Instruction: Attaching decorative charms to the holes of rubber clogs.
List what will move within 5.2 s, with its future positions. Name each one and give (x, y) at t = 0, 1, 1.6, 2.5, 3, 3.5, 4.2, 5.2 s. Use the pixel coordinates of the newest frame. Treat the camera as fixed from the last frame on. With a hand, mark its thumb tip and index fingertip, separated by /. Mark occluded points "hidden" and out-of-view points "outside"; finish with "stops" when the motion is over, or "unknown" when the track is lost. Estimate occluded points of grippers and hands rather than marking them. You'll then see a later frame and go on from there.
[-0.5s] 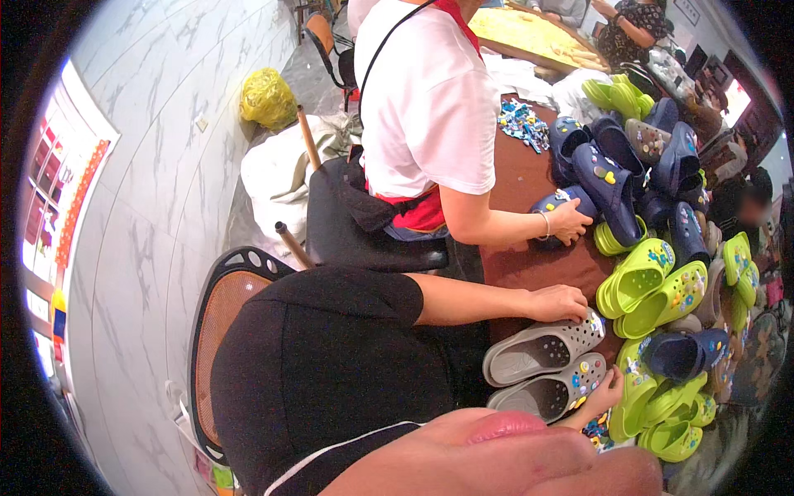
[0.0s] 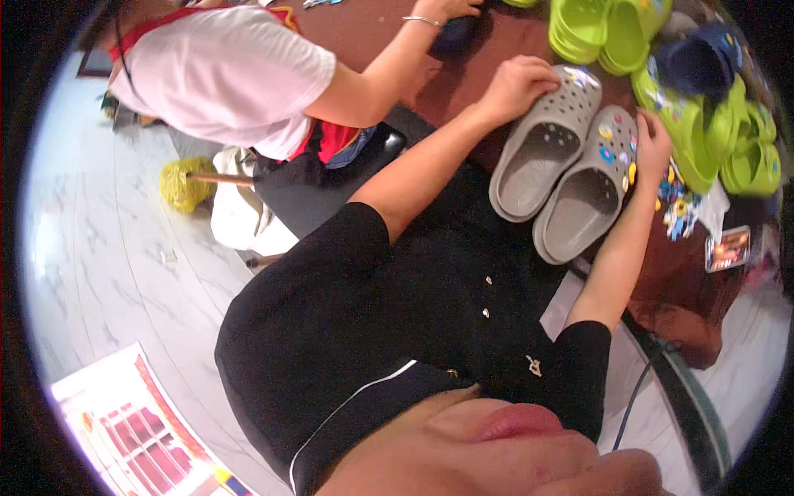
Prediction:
left hand: (557, 90)/(558, 81) (549, 100)/(559, 92) (558, 120)/(560, 104) (510, 74)/(517, 78) (511, 77)/(515, 84) (513, 80)/(516, 86) (525, 86)/(527, 99) (644, 144)/(649, 127)
right hand: (640, 117)/(641, 111) (639, 122)/(639, 114) (638, 126)/(637, 120) (692, 155)/(692, 150) (642, 176)/(650, 162) (663, 163)/(667, 155) (654, 157)/(663, 152) (652, 129)/(653, 125)

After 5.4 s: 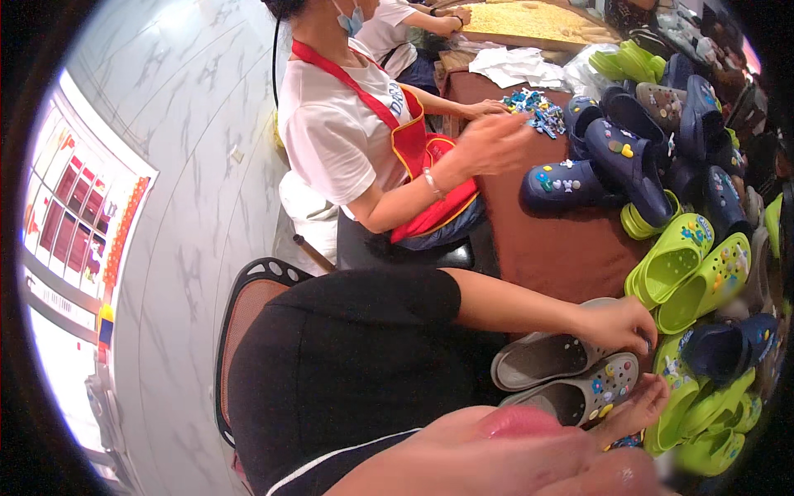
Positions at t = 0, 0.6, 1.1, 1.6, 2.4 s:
small pink and blue charm: (634, 350) (572, 281) (581, 309) (583, 313) (579, 317)
left hand: (640, 357)/(647, 350) (573, 283)/(576, 277) (588, 306)/(591, 302) (590, 314)/(588, 306) (584, 322)/(591, 312)
right hand: (658, 384)/(657, 378) (661, 370)/(661, 365) (655, 370)/(655, 365) (651, 365)/(652, 360) unknown

